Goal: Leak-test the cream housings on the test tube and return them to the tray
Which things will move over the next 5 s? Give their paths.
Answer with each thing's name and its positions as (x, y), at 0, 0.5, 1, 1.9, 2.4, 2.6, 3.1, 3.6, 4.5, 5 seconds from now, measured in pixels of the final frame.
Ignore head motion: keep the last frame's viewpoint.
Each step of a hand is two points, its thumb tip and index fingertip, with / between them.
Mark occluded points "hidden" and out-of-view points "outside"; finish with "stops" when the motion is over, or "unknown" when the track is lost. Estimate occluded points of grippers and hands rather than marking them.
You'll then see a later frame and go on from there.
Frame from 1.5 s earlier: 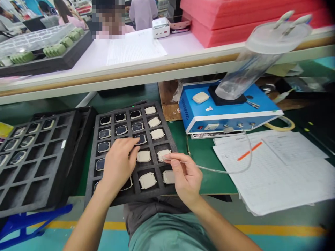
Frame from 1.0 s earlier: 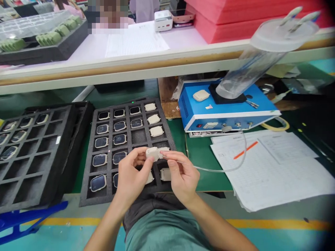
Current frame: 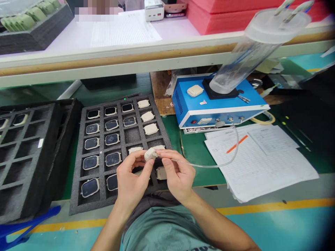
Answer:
clear flexible test tube: (221, 166) (225, 163) (233, 161) (225, 164) (227, 163) (228, 162) (230, 168) (226, 167) (222, 167) (221, 166)
cream watch housing: (151, 154) (150, 154) (150, 152) (150, 155) (149, 153) (150, 153) (139, 142) (132, 136) stops
cream watch housing: (129, 121) (129, 121) (129, 121) (129, 121) (129, 121) (129, 121) (129, 121) (129, 119) (150, 154) (151, 154)
left hand: (152, 160)/(151, 155) (152, 159)/(150, 153) (153, 158)/(149, 151) (152, 160)/(151, 154) (151, 159)/(150, 153) (152, 158)/(149, 152) (136, 144)/(138, 137) (131, 123)/(130, 120) (152, 158)/(152, 153) (152, 159)/(153, 153)

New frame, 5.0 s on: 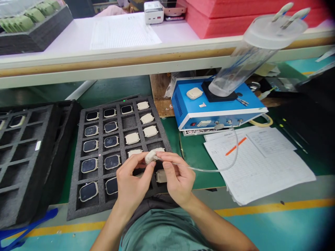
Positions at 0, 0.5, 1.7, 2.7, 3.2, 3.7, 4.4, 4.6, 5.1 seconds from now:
clear flexible test tube: (222, 170) (221, 169) (223, 166) (200, 166) stops
cream watch housing: (151, 157) (151, 156) (151, 155) (139, 175) (91, 155) (121, 139) (108, 145) (110, 140) (123, 150)
left hand: (152, 162)/(153, 155) (152, 161)/(153, 155) (153, 160)/(150, 152) (142, 175)/(143, 164) (94, 152)/(99, 151) (131, 142)/(127, 140) (134, 146)/(128, 142) (132, 137)/(127, 137) (116, 137)/(125, 139)
right hand: (166, 161)/(159, 159) (165, 161)/(159, 159) (162, 159)/(157, 157) (149, 170)/(144, 175) (150, 146)/(147, 153) (152, 144)/(151, 150) (139, 143)/(137, 150) (151, 138)/(150, 142) (149, 157)/(146, 161)

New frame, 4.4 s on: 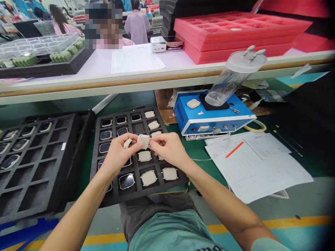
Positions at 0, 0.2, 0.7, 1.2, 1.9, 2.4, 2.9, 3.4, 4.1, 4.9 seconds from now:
clear flexible test tube: (203, 160) (203, 160) (203, 160) (203, 160) (207, 158) (205, 147) (211, 157) (209, 155) (208, 155) (211, 152)
cream watch housing: (127, 143) (127, 140) (138, 147) (145, 153) (141, 158) (139, 152) (146, 153) (152, 153) stops
left hand: (147, 144)/(142, 141) (144, 137)/(140, 138) (134, 136)/(139, 139) (143, 146)/(146, 147) (153, 154)/(144, 152) (147, 154)/(140, 147) (149, 157)/(142, 151) (155, 159)/(149, 152) (155, 159)/(151, 152) (154, 158)/(148, 150)
right hand: (151, 143)/(148, 149) (160, 139)/(158, 143) (159, 153)/(157, 157) (154, 158)/(151, 163) (168, 160)/(175, 167) (192, 149)/(189, 147) (163, 151)/(160, 152) (161, 153)/(156, 153) (160, 153)/(156, 153) (160, 151)/(156, 150)

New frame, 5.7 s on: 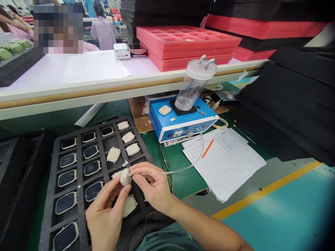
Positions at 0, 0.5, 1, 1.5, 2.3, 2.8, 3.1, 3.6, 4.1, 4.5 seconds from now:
clear flexible test tube: (187, 167) (195, 167) (192, 175) (187, 175) (188, 172) (192, 168) (191, 168) (190, 169) (188, 173) (187, 174)

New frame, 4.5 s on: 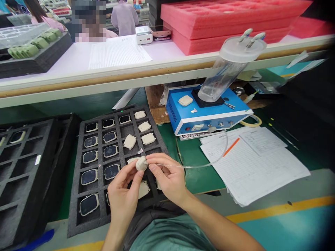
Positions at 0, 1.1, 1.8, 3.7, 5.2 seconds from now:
clear flexible test tube: (208, 165) (206, 163) (207, 162) (192, 171) (192, 171)
cream watch housing: (141, 164) (141, 163) (141, 162) (114, 178) (126, 198)
orange stick tool: (231, 147) (231, 147) (231, 147) hidden (176, 178)
left hand: (143, 171)/(139, 161) (144, 169)/(139, 161) (144, 168)/(138, 160) (111, 178)/(119, 163) (120, 185)/(134, 182)

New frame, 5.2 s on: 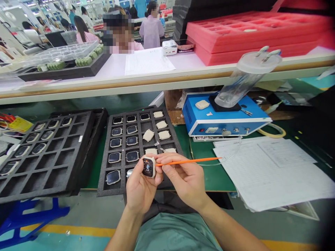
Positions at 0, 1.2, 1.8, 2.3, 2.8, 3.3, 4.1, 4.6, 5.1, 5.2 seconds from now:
clear flexible test tube: (207, 165) hidden hidden hidden (214, 166) (211, 165) (206, 164) stops
cream watch housing: (149, 135) (149, 135) (149, 135) (149, 135) (149, 135) (147, 139) (140, 156) (145, 155) stops
cream watch housing: (149, 167) hidden hidden outside hidden hidden hidden hidden hidden hidden
orange stick tool: (188, 161) (246, 151) stops

